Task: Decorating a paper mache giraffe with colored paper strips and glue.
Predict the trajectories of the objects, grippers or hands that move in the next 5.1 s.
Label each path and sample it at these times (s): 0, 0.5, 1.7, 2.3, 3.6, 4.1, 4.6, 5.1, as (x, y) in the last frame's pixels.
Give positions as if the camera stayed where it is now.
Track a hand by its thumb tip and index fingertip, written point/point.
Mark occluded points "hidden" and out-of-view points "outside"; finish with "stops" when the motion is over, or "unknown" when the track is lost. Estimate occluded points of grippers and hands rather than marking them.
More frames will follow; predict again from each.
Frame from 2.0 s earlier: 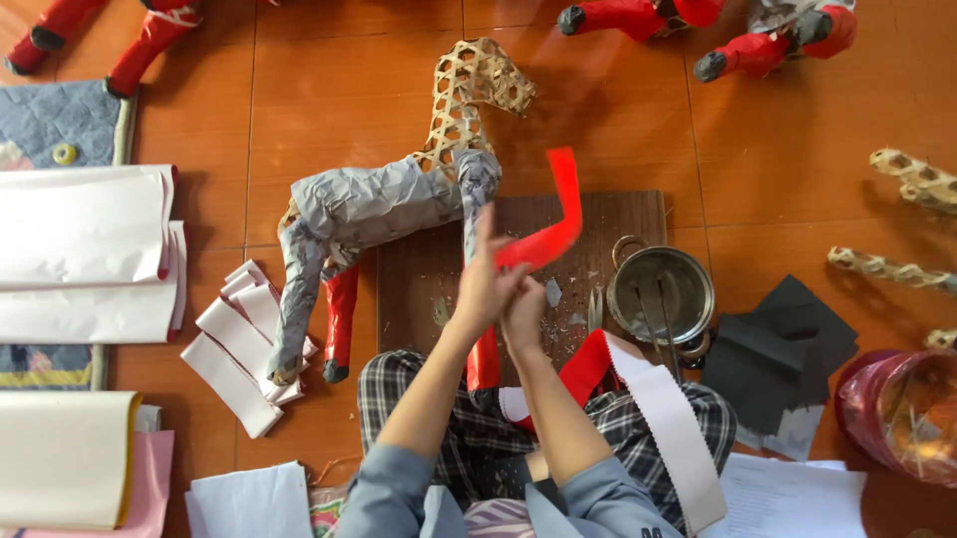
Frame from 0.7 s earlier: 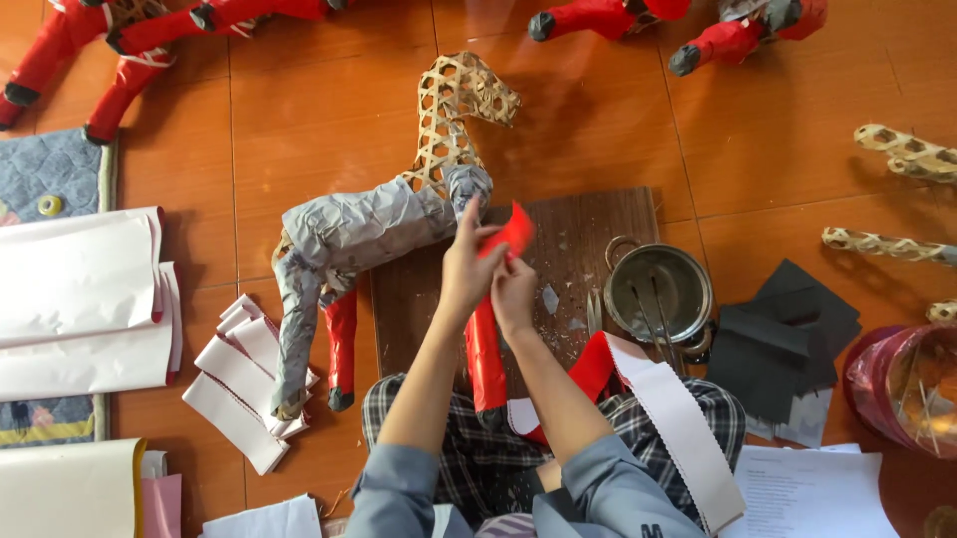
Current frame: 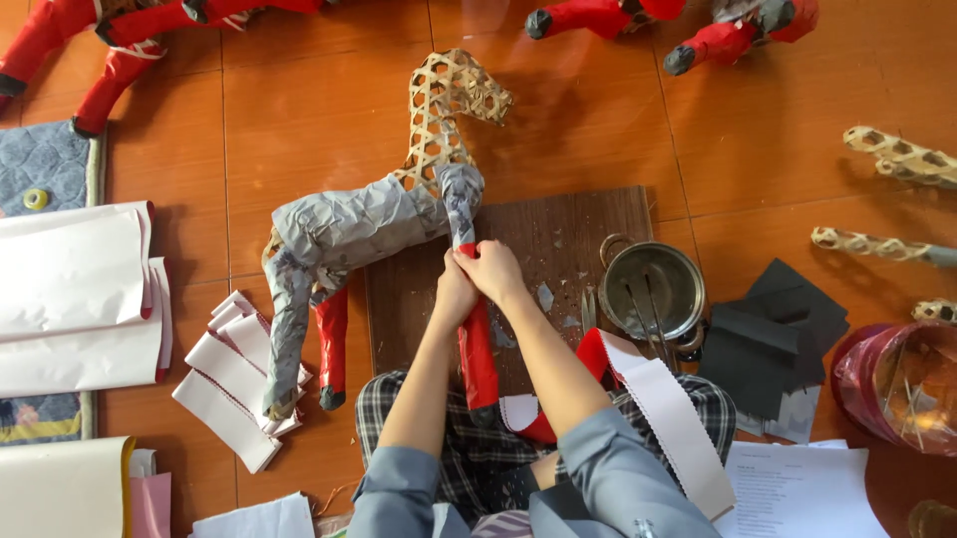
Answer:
paper mache giraffe with bamboo frame: (392, 218) (384, 229) (397, 219) (404, 225) (396, 222) (401, 217) (408, 218) (403, 234)
thin glue brush: (655, 314) (655, 314) (655, 308) (490, 289) (638, 312) (651, 336) stops
left hand: (475, 264)/(456, 248) (443, 258)/(465, 256) (454, 239)/(468, 252) (432, 248)/(465, 234) (492, 260)/(454, 230) (461, 234)/(463, 231) (508, 245)/(479, 233) (286, 385)/(275, 378)
right hand: (459, 256)/(474, 261) (457, 262)/(467, 234) (665, 338)/(659, 331) (528, 322)/(512, 299) (646, 338)/(644, 327) (507, 344)/(512, 319) (482, 368)/(491, 335) (503, 396)/(508, 358)

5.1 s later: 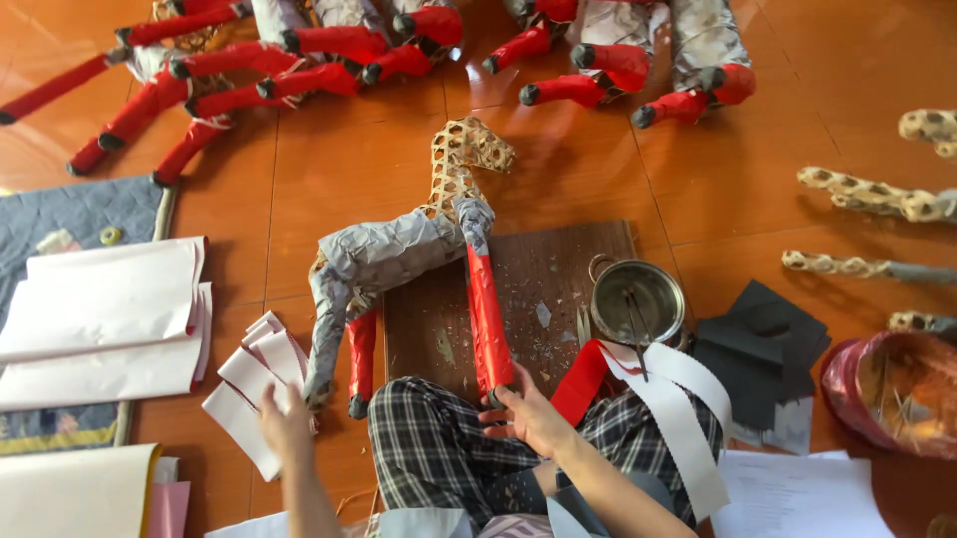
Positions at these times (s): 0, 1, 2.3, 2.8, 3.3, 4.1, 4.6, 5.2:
paper mache giraffe with bamboo frame: (416, 244) (458, 211) stops
black paper sheet: (739, 368) (721, 357) (581, 359) (562, 404) (474, 410) (547, 411) (602, 386) (598, 405)
left hand: (300, 375)/(289, 371) (406, 386)/(400, 377) (564, 426)/(551, 375) (554, 394)/(551, 377) (419, 383)/(427, 373) (485, 403)/(494, 400) (517, 392)/(520, 382) (563, 424)/(565, 405)
right hand: (501, 384)/(505, 356) (757, 366)/(758, 365) (579, 387)/(582, 376) (584, 372)/(575, 353) unknown

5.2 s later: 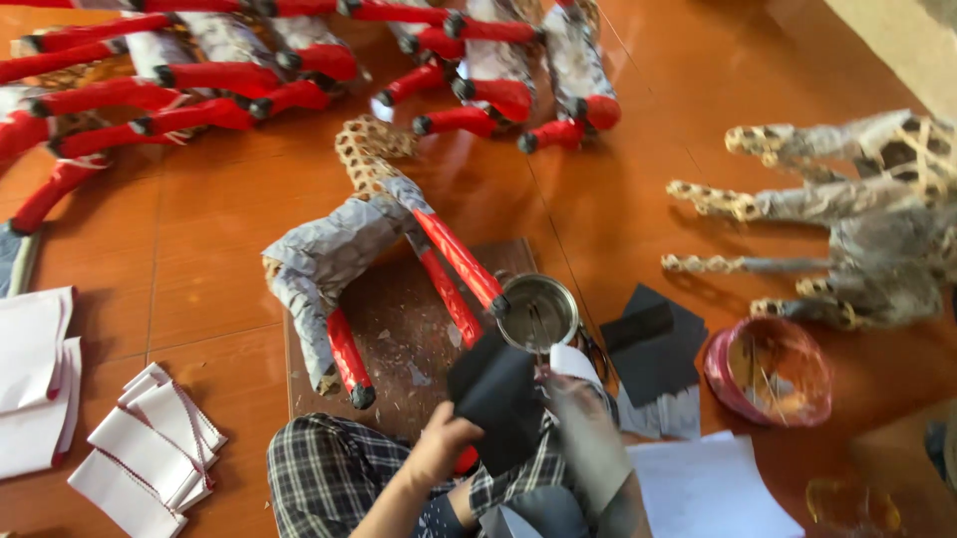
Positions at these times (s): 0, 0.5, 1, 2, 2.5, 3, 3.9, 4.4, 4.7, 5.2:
paper mache giraffe with bamboo frame: (354, 239) (354, 239) (354, 239) (354, 239) (348, 239) (345, 252) (353, 261) (356, 266) (355, 256) (333, 258)
black paper sheet: (496, 396) (636, 364) (499, 378) (386, 384) (346, 379) (353, 373) (393, 370) (399, 375) (401, 370) (380, 379)
left hand: (472, 426)/(474, 409) (470, 422)/(478, 416) (460, 426)/(479, 428) (348, 390)/(372, 378) (327, 386)/(370, 368) (373, 364)/(375, 358) (370, 357)/(365, 349) (369, 357)/(352, 352) (372, 348)/(336, 346) (366, 352)/(348, 334)
right hand: (554, 391)/(542, 387) (667, 358)/(666, 355) (530, 375)/(528, 370) (400, 343)/(408, 317) (364, 377)/(362, 368) (354, 346)/(363, 339) (364, 341)/(379, 318) (362, 347)/(372, 322) (361, 344)/(368, 322) (407, 323)/(406, 314)

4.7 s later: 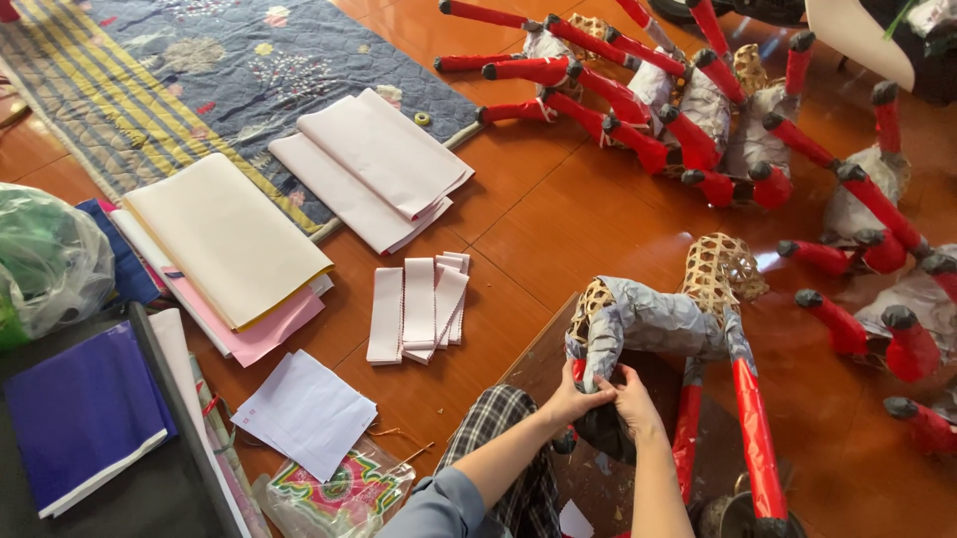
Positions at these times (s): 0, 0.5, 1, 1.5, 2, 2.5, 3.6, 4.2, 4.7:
paper mache giraffe with bamboo frame: (667, 321) (660, 309) (674, 313) (677, 311) (671, 314) (666, 318) (673, 316) (678, 307) (673, 302)
black paper sheet: (601, 423) (587, 413) (587, 413) (586, 404) (571, 404) (554, 387) (555, 387) (566, 383) (566, 386)
long red paper strip with white back: (659, 534) (659, 534) (659, 534) (659, 534) (659, 534) (653, 534) (645, 493) (703, 498) (693, 496)
left hand: (611, 390)/(576, 355) (605, 388)/(593, 357) (600, 385)/(592, 371) (598, 378)/(592, 370) (591, 374)/(589, 371) (578, 370)/(574, 374) (576, 373)/(578, 366) (587, 366)/(592, 358) (587, 366)/(589, 362)
right hand: (596, 375)/(607, 364) (641, 400)/(640, 391) (591, 406)/(594, 410) (596, 391)/(605, 386) (592, 397)/(593, 387) (615, 501)/(617, 496) (624, 484)/(625, 487) (727, 485)/(742, 484) (712, 473)/(710, 470)

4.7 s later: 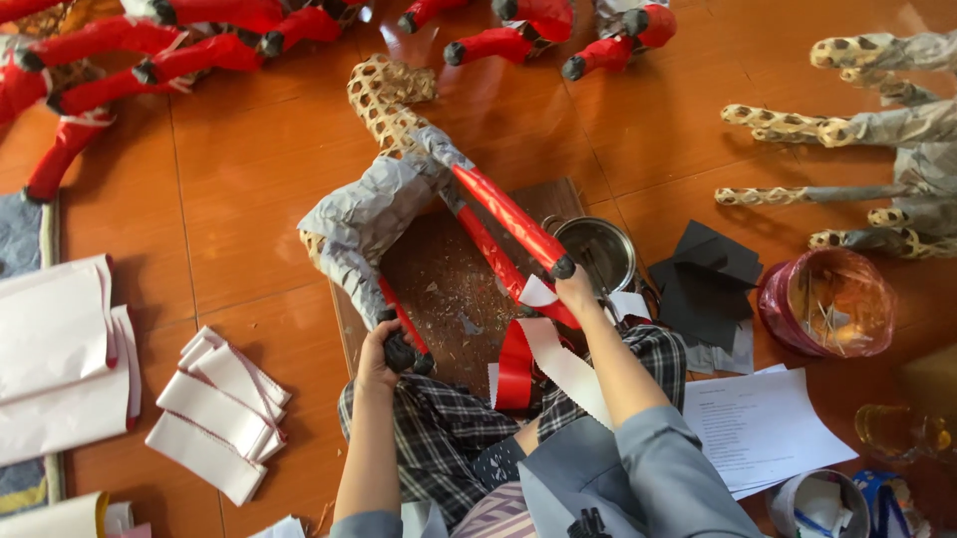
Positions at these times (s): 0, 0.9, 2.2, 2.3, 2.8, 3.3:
black paper sheet: (399, 351) (408, 365) (420, 357) stops
long red paper strip with white back: (553, 302) (470, 363) (481, 348) stops
left hand: (393, 320)/(395, 311) (358, 324)/(389, 306) (412, 366)/(392, 336) (411, 363)/(390, 336) (377, 341)/(392, 337) (377, 326)/(389, 330)
right hand: (551, 267)/(550, 264) (388, 365)/(362, 350) (438, 310)/(438, 309) (439, 310)/(438, 308) (438, 312)/(439, 311) (435, 315)/(439, 319)

